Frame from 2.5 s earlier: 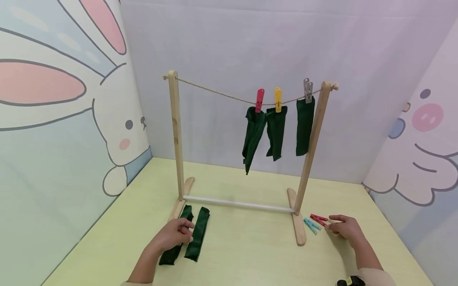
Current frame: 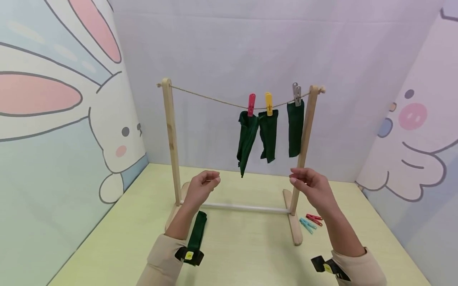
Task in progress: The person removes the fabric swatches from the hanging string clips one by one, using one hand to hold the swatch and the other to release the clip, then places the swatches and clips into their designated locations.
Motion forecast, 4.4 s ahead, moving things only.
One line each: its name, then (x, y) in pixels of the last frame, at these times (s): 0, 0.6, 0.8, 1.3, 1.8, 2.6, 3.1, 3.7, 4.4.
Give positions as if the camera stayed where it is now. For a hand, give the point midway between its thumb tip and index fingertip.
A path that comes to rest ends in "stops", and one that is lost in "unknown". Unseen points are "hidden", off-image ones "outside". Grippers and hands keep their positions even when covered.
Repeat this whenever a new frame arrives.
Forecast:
left hand: (218, 179) (221, 171) (224, 168) (228, 160) (234, 152) (238, 142) (239, 149) (239, 155) unknown
right hand: (293, 178) (289, 166) (285, 160) (286, 147) (282, 134) (273, 114) (264, 104) (256, 95) unknown

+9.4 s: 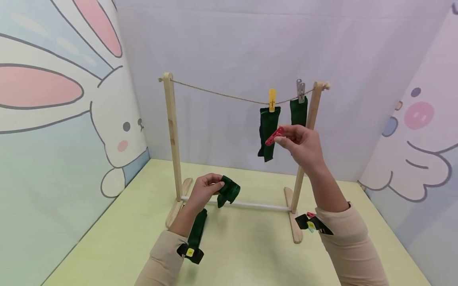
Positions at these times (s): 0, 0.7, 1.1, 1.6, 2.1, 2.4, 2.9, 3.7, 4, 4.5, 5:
dark green fabric swatch: (228, 191) (227, 197) (227, 200) (229, 202) (228, 208) (230, 205) (224, 219) (217, 232) (217, 234) (216, 235) (219, 237)
red plastic clothespin: (274, 137) (283, 155) (285, 168) (281, 185) (284, 196) (288, 197) (291, 203) (301, 213) (306, 216) (317, 220) (329, 226)
left hand: (223, 184) (222, 192) (222, 195) (223, 199) (221, 206) (223, 204) (216, 217) (211, 240) (210, 247) (204, 251) (209, 256)
right hand: (280, 133) (289, 152) (289, 166) (285, 184) (289, 195) (293, 197) (297, 203) (308, 211) (315, 217) (326, 221) (338, 230)

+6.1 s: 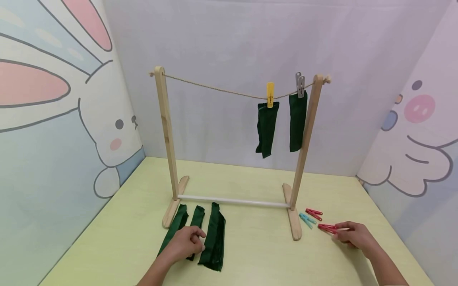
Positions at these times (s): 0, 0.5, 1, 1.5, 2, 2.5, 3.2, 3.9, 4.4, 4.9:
left hand: (202, 247) (208, 238) (213, 233) (216, 223) (219, 217) (219, 210) (224, 195) (230, 176) (237, 164) (246, 156)
right hand: (340, 235) (341, 230) (339, 222) (334, 215) (329, 209) (325, 204) (318, 187) (306, 163) (301, 139) (295, 122)

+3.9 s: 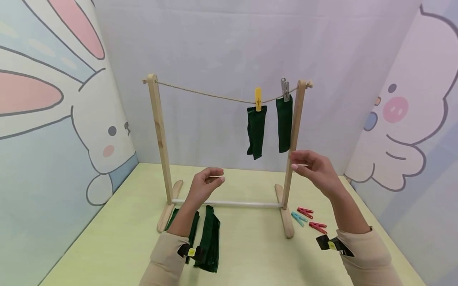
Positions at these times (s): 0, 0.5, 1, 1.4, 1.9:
left hand: (223, 177) (229, 165) (238, 157) (244, 152) unknown
right hand: (294, 161) (288, 139) (282, 123) (277, 109) unknown

